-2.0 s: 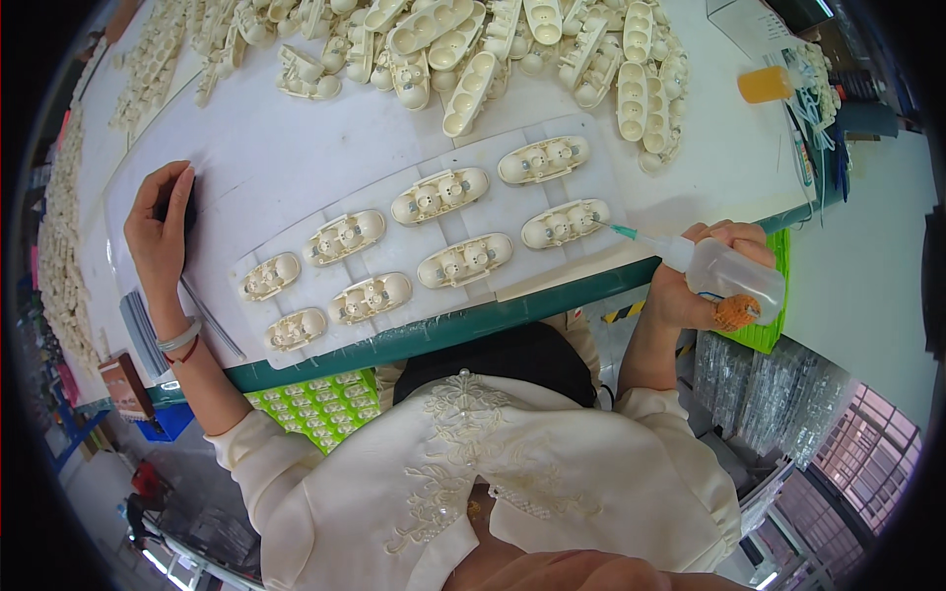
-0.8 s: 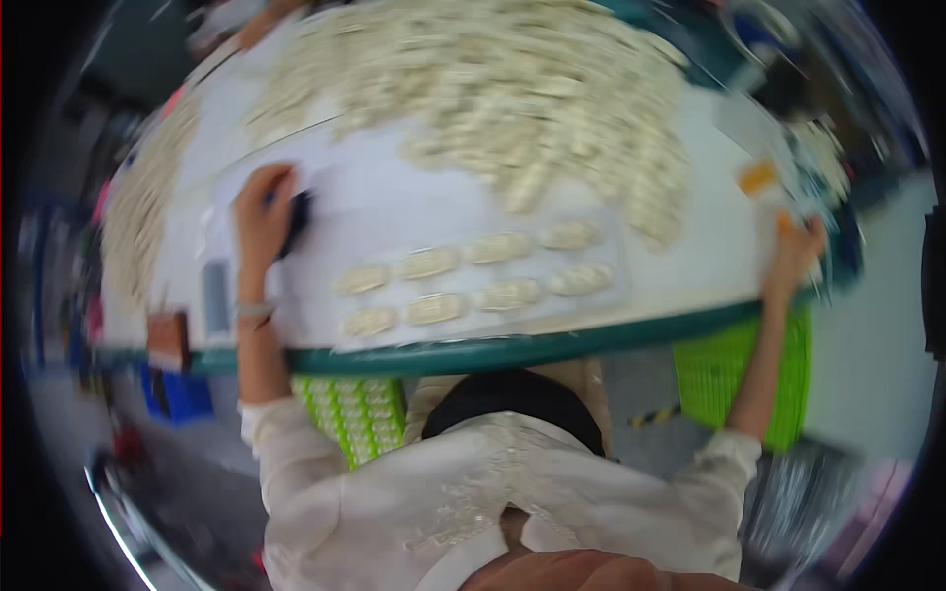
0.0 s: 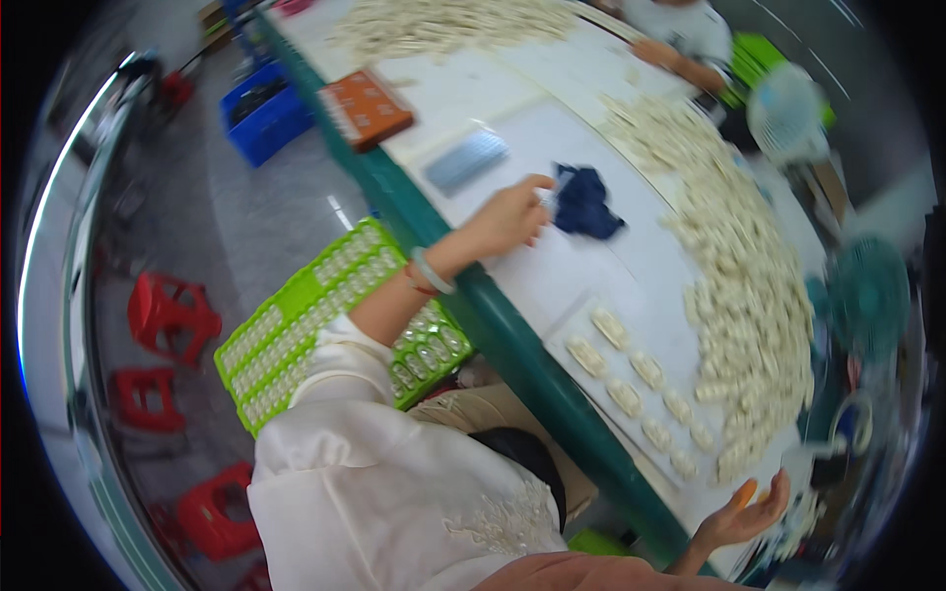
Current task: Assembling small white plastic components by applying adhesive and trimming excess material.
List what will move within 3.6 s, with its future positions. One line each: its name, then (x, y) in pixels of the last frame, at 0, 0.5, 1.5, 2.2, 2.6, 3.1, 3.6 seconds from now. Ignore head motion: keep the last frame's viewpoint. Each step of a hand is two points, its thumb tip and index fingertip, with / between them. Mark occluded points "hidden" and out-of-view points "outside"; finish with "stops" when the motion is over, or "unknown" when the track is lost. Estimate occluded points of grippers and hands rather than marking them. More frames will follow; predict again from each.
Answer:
long silver rod of stacked magnets: (553, 195) (622, 253) (733, 369) (726, 408) (727, 407) (724, 428) hidden
left hand: (544, 217)/(551, 190) (630, 395)/(633, 363) (726, 421)/(717, 423) (723, 429)/(720, 429) (714, 431)/(714, 425) (715, 443)/(728, 436) (716, 424)/(721, 416)
right hand: (754, 487)/(785, 480) (667, 412)/(665, 400) (705, 460)/(721, 437) (702, 456)/(701, 442) (700, 459)/(702, 440) (718, 444)/(710, 442) (718, 435)/(712, 440)

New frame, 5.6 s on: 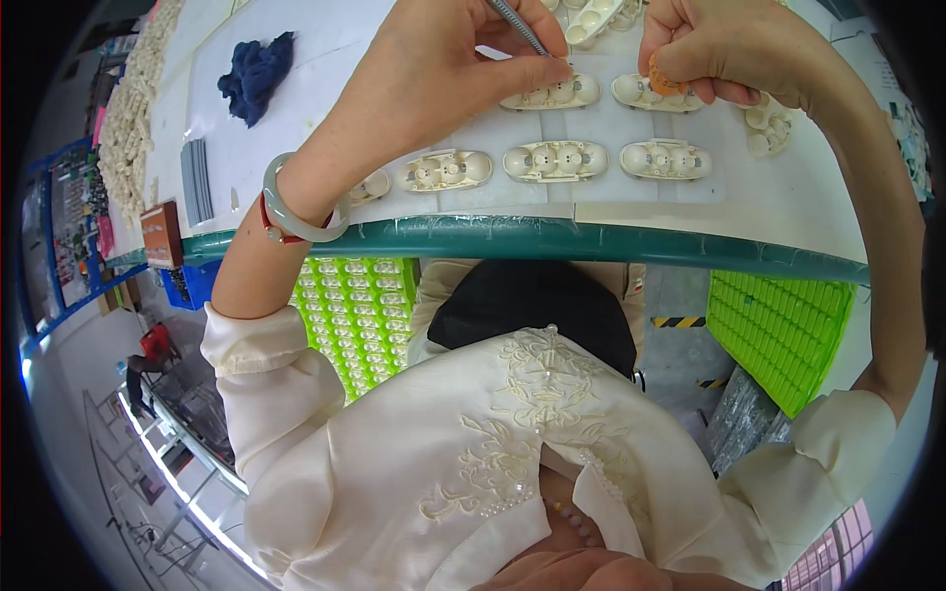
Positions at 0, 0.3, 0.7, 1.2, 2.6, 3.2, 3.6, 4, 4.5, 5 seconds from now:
long silver rod of stacked magnets: (510, 15) (506, 10) outside outside (487, 5) (537, 3) (452, 16) (381, 38) (393, 37) (349, 51)
left hand: (578, 64)/(568, 55) (561, 79)/(554, 70) (537, 89)/(533, 79) (500, 30)/(493, 16) (517, 87)/(517, 75) (534, 77)/(532, 65) (456, 13)/outside (446, 90)/(434, 79) (444, 100)/(440, 86) (398, 70)/(379, 54)
right hand: (667, 77)/(686, 90) (662, 76)/(679, 92) (605, 71)/(614, 76) (576, 79)/(582, 82) (572, 69)/(554, 79) (567, 71)/(550, 78) (541, 71)/(557, 82) (548, 77)/(560, 83) (476, 81)/(489, 89) (459, 78)/(477, 88)

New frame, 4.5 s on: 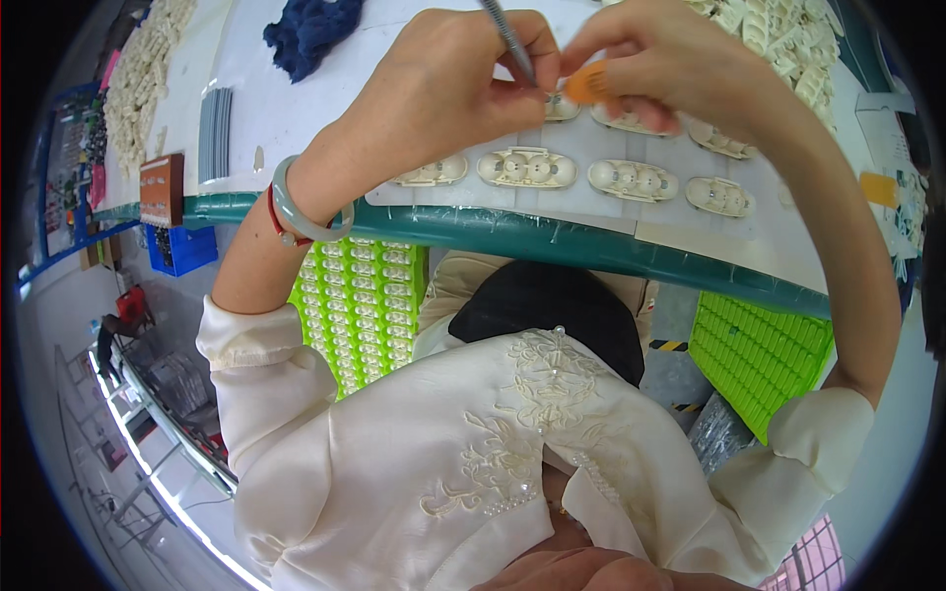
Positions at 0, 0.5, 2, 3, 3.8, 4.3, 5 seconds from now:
long silver rod of stacked magnets: (500, 22) (456, 23) (372, 43) (389, 40) (343, 64) (354, 61) (380, 8)
left hand: (535, 98)/(537, 84) (504, 56)/(486, 36) (423, 64)/(416, 48) (431, 97)/(430, 89) (391, 93)/(383, 84) (408, 99)/(402, 92) (285, 33)/(293, 26)
right hand: (579, 89)/(584, 99) (559, 82)/(573, 95) (541, 76)/(548, 86) (513, 63)/(507, 66) (443, 82)/(462, 94) (446, 71)/(456, 86) (415, 85)/(440, 86)

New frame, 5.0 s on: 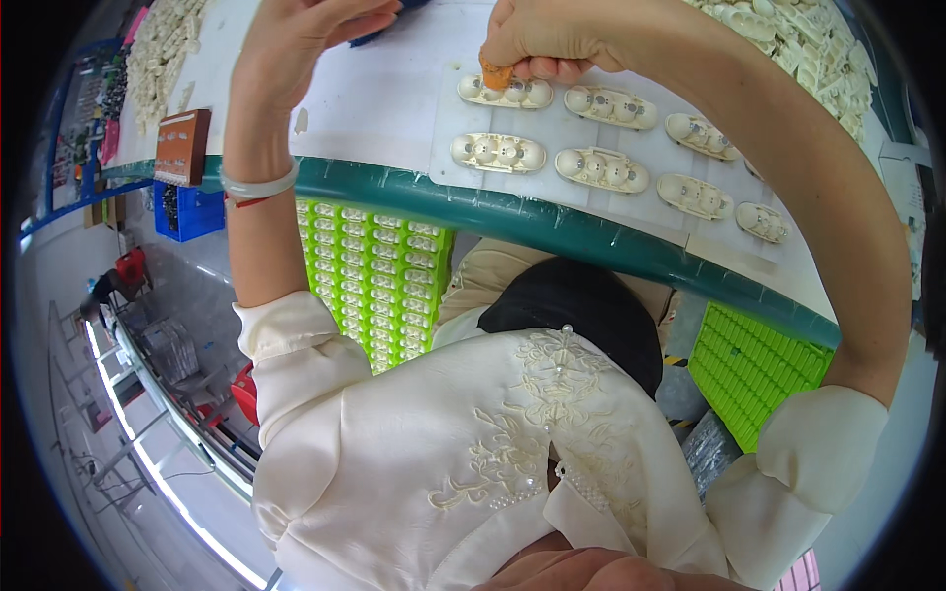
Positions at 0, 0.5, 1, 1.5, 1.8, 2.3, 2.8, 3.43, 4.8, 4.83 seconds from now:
long silver rod of stacked magnets: outside outside (656, 14) (673, 38) (687, 44) (687, 65) (624, 110) (527, 187) (729, 130) (731, 127)
left hand: outside outside (680, 101)/(679, 94) (685, 103)/(685, 92) (692, 116)/(694, 103) (679, 122)/(695, 116) (666, 15)/outside (609, 243)/(610, 226) (765, 226)/(766, 205) (765, 228)/(765, 206)
right hand: (497, 68)/(521, 75) (527, 55)/(532, 65) (731, 160)/(734, 132) (716, 156)/(727, 140) (711, 155)/(723, 135) (715, 124)/(709, 136) (713, 118)/(712, 129) (703, 116)/(715, 132) (759, 242)/(760, 213) (759, 240)/(760, 212)

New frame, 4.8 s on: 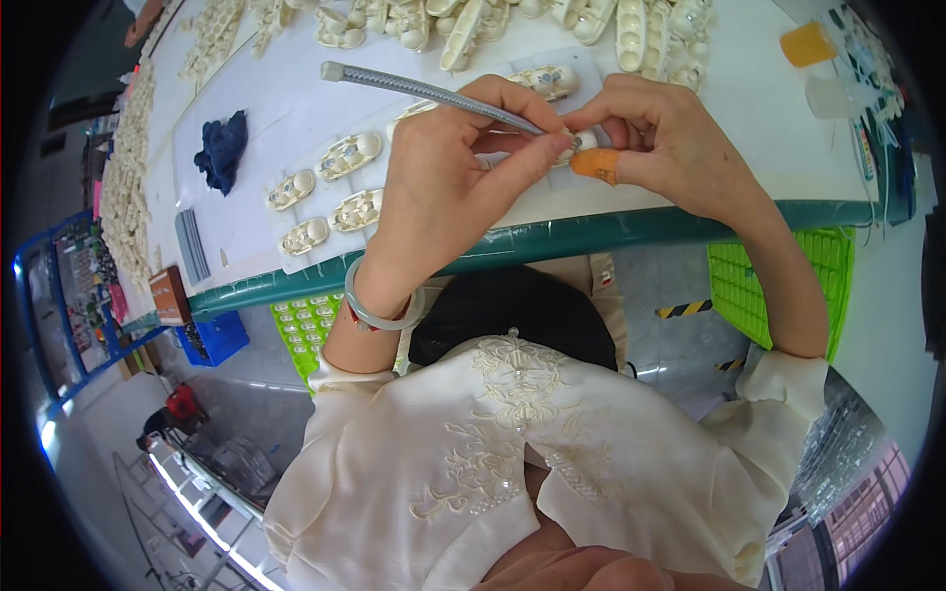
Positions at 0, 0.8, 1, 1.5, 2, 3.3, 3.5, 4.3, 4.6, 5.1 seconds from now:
long silver rod of stacked magnets: (436, 93) (411, 66) (386, 93) (418, 92) (246, 131) (359, 114) (352, 112) (371, 123) (297, 128) (353, 139)
left hand: (560, 152)/(547, 130) (532, 140)/(526, 129) (520, 141)/(505, 121) (526, 152)/(512, 133) (381, 118)/(356, 97) (454, 173)/(443, 153) (447, 170)/(437, 150) (454, 174)/(447, 163) (402, 149)/(390, 140) (436, 180)/(423, 173)
right hand: (590, 164)/(579, 133) (573, 136)/(580, 146) (573, 143)/(583, 130) (559, 117)/(556, 125) (538, 132)/(549, 149) (571, 144)/(561, 138) (571, 144)/(561, 138) (495, 171)/(491, 163) (485, 153)/(486, 158) (490, 162)/(498, 161)

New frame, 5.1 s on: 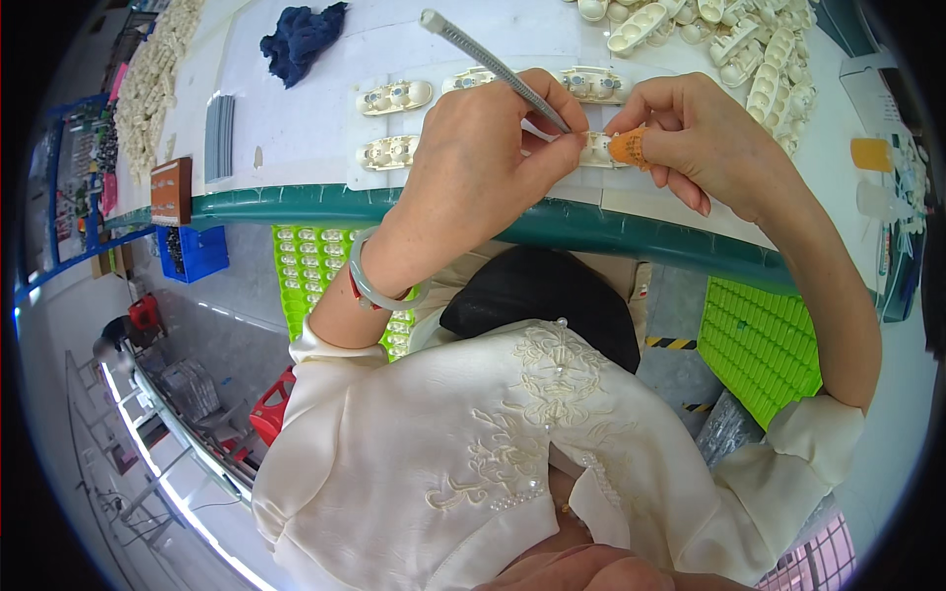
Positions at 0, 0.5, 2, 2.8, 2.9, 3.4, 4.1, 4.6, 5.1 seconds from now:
long silver rod of stacked magnets: (500, 69) (479, 87) (441, 54) (450, 59) (447, 58) (426, 81) (319, 72) (395, 104) (420, 106)
left hand: (573, 144)/(560, 132) (566, 147)/(560, 132) (495, 134)/(490, 118) (512, 138)/(503, 127) (505, 138)/(502, 122) (488, 141)/(488, 131) (430, 107)/(426, 89) (469, 143)/(460, 129) (473, 135)/(462, 124)
right hand: (632, 148)/(630, 150) (601, 134)/(591, 134) (604, 138)/(603, 136) (608, 136)/(606, 136) (608, 137)/(606, 137) (618, 139)/(605, 131) (522, 133)/(529, 136) (522, 133)/(535, 135) (524, 117)/(533, 127)

